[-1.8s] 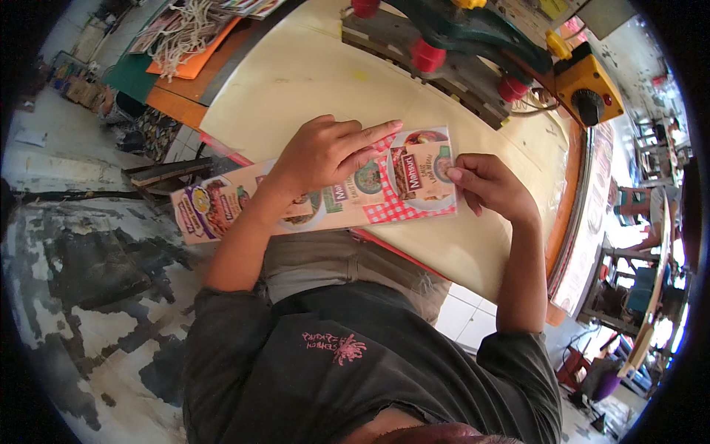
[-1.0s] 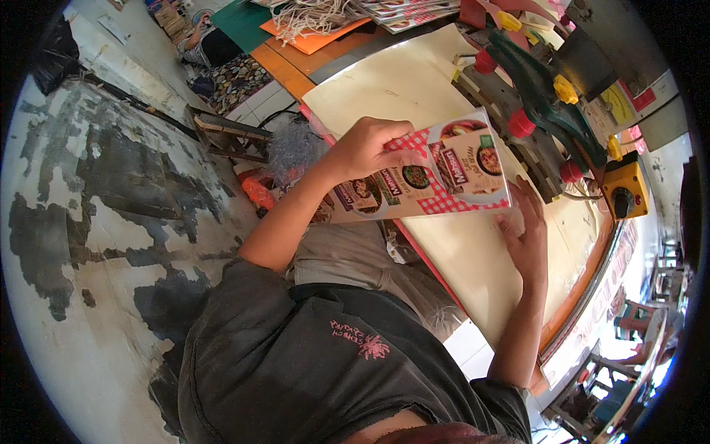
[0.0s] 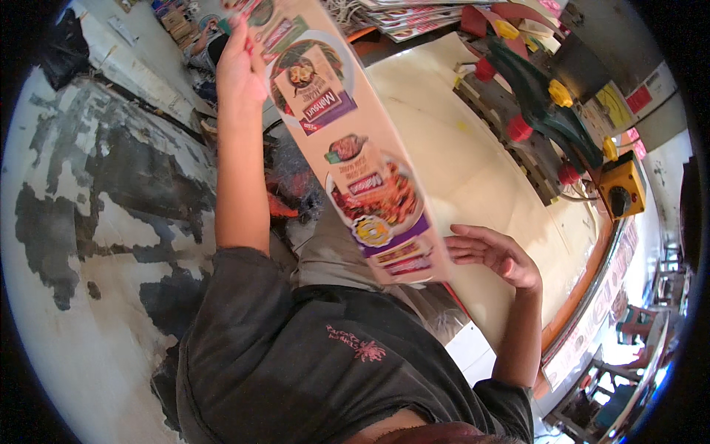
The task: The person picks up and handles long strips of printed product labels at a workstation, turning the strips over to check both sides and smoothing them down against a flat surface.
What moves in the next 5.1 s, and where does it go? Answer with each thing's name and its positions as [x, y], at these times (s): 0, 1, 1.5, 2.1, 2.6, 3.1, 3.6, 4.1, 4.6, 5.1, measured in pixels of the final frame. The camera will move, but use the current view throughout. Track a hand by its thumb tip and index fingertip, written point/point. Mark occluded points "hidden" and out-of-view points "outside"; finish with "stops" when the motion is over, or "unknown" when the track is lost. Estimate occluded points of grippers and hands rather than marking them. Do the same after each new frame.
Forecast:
long printed Mahsuri label strip with string loop: [333, 128] [376, 163] [370, 156] [365, 164] [355, 180] [368, 225] [394, 234] [406, 236] stops
left hand: [237, 20]/[254, 11] [280, 151]/[292, 143] [271, 154]/[280, 146] [265, 167]/[275, 154] [207, 240]/[202, 149] [269, 242]/[269, 239] [322, 268]/[323, 251] [333, 269]/[339, 249] [334, 265]/[339, 247] [338, 260]/[341, 245]
right hand: [517, 266]/[460, 226] [513, 208]/[502, 214] [509, 211]/[499, 198] [510, 223]/[479, 203] [500, 211]/[484, 211] [492, 210]/[483, 219] [481, 226]/[496, 201] [485, 222]/[498, 196] stops

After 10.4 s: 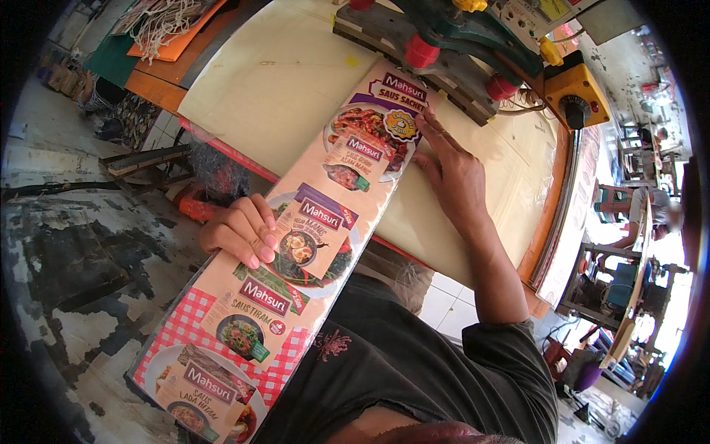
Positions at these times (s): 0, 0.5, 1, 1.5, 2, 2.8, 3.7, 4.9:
left hand: [249, 278]/[254, 260] [246, 271]/[250, 256] [253, 272]/[250, 256] [252, 273]/[251, 255] [255, 270]/[254, 255] [257, 270]/[254, 254] [257, 264]/[252, 253] [262, 268]/[253, 254]

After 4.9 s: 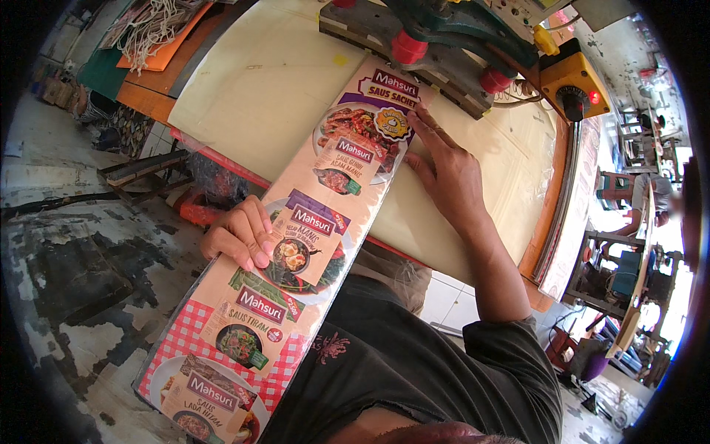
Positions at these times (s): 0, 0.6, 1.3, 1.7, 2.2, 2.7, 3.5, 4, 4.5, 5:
long printed Mahsuri label strip with string loop: [311, 223] [310, 224] [308, 221] [263, 212] [236, 212] [235, 203] [233, 203] [232, 205] [226, 218] [223, 218]
left hand: [256, 278]/[247, 265] [252, 280]/[248, 265] [246, 269]/[242, 260] [182, 237]/[188, 242] [139, 214]/[148, 229] [141, 204]/[140, 213] [140, 203]/[142, 212] [138, 204]/[141, 215] stops
right hand: [407, 158]/[416, 115] [408, 158]/[416, 116] [407, 160]/[415, 118] [411, 159]/[415, 128] [417, 158]/[423, 143] [420, 157]/[418, 152] [420, 160]/[419, 157] [421, 158]/[426, 153] [449, 142]/[456, 139] [418, 159]/[422, 143]

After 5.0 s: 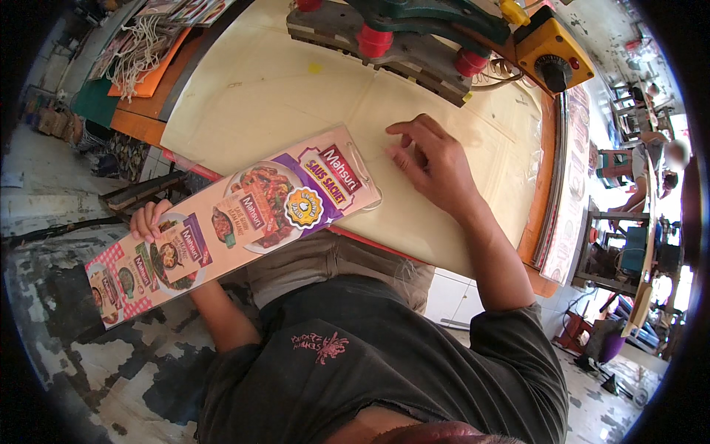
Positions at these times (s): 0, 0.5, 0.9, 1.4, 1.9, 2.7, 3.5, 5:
long printed Mahsuri label strip with string loop: [217, 231] [217, 232] [237, 219] [235, 217] [196, 204] [158, 222] [176, 217] [173, 210]
left hand: [133, 224]/[139, 238] [135, 216]/[140, 227] [133, 210]/[142, 221] [152, 220]/[157, 196] [208, 295]/[167, 217] [154, 252]/[131, 227] [161, 238]/[147, 212] [152, 233]/[147, 206]
right hand: [397, 155]/[399, 139] [379, 172]/[379, 151] [373, 168]/[382, 153] [408, 149]/[394, 161] [412, 175]/[397, 174] [359, 224]/[349, 227] [391, 247]/[394, 260] [354, 244]/[355, 251]

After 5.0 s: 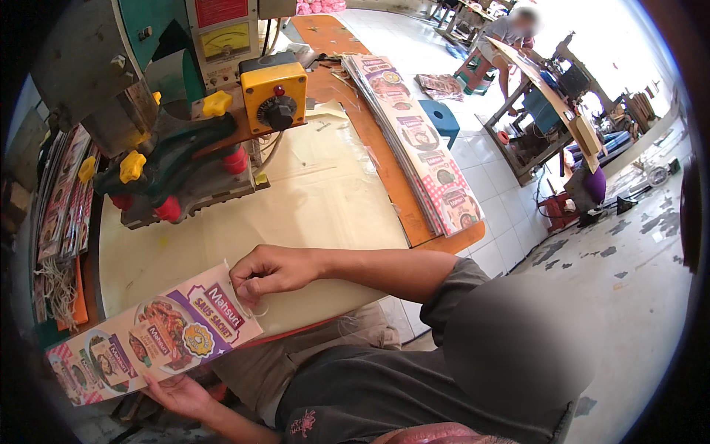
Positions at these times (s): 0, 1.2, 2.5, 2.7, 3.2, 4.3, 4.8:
long printed Mahsuri label strip with string loop: [142, 344] [143, 347] [141, 349] [142, 348] [141, 348] [144, 347] [141, 365]
left hand: [147, 379]/[134, 364] [146, 376]/[136, 364] [146, 376]/[136, 364] [148, 375]/[138, 364] [147, 375]/[136, 364] [143, 375]/[138, 367] [144, 388]/[134, 380]
right hand: [247, 295]/[259, 301] [248, 299]/[264, 304] [242, 294]/[252, 298] [241, 293]/[253, 297] [240, 292]/[253, 297] [257, 309]/[267, 301] [269, 242]/[287, 244]

